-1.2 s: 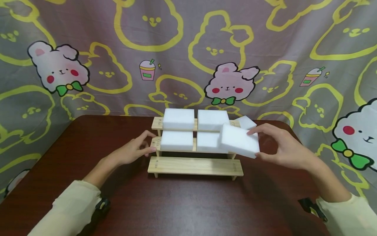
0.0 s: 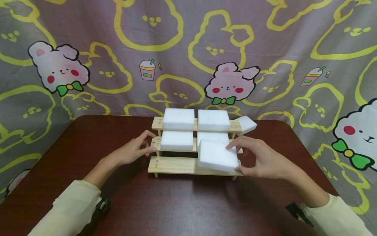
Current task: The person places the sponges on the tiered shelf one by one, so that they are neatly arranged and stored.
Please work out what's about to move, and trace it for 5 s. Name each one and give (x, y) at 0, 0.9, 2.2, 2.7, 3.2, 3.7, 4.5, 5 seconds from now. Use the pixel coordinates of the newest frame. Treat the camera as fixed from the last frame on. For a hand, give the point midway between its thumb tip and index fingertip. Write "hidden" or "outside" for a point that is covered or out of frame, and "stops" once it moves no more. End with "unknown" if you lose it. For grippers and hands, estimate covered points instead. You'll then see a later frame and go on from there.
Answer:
white rectangular sponge: (218, 157) (194, 170) (183, 170) (182, 168) (178, 165) (175, 164) stops
right hand: (232, 161) (206, 173) (195, 174) (195, 174) (190, 171) (187, 168) (188, 166) (208, 161)

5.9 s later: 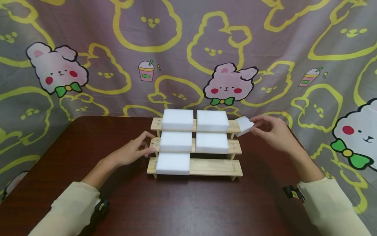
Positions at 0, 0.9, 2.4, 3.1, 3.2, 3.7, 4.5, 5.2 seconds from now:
white rectangular sponge: (244, 125) (243, 125) (246, 135) (249, 142) (249, 142) (249, 142) (250, 141) (251, 138)
right hand: (250, 126) (248, 125) (248, 134) (253, 140) (253, 143) (255, 146) (258, 144) (258, 142)

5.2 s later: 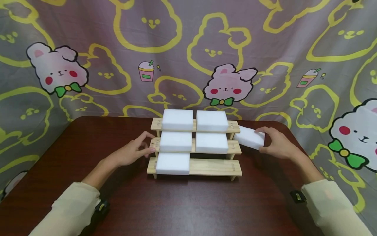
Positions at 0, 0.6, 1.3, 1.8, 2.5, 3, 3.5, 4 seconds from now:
white rectangular sponge: (250, 138) (250, 137) (260, 133) (261, 132) (250, 138) (237, 149) (223, 163) (214, 171)
right hand: (258, 142) (258, 140) (271, 137) (273, 137) (262, 143) (250, 153) (236, 165) (227, 173)

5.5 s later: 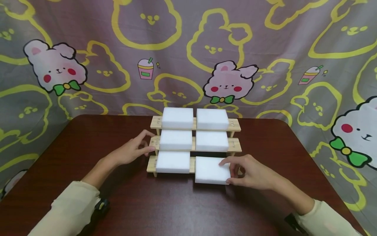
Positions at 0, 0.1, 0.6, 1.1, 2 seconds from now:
white rectangular sponge: (213, 170) (213, 170) (212, 167) (211, 163) (211, 163)
right hand: (223, 175) (223, 175) (222, 171) (223, 167) (222, 165)

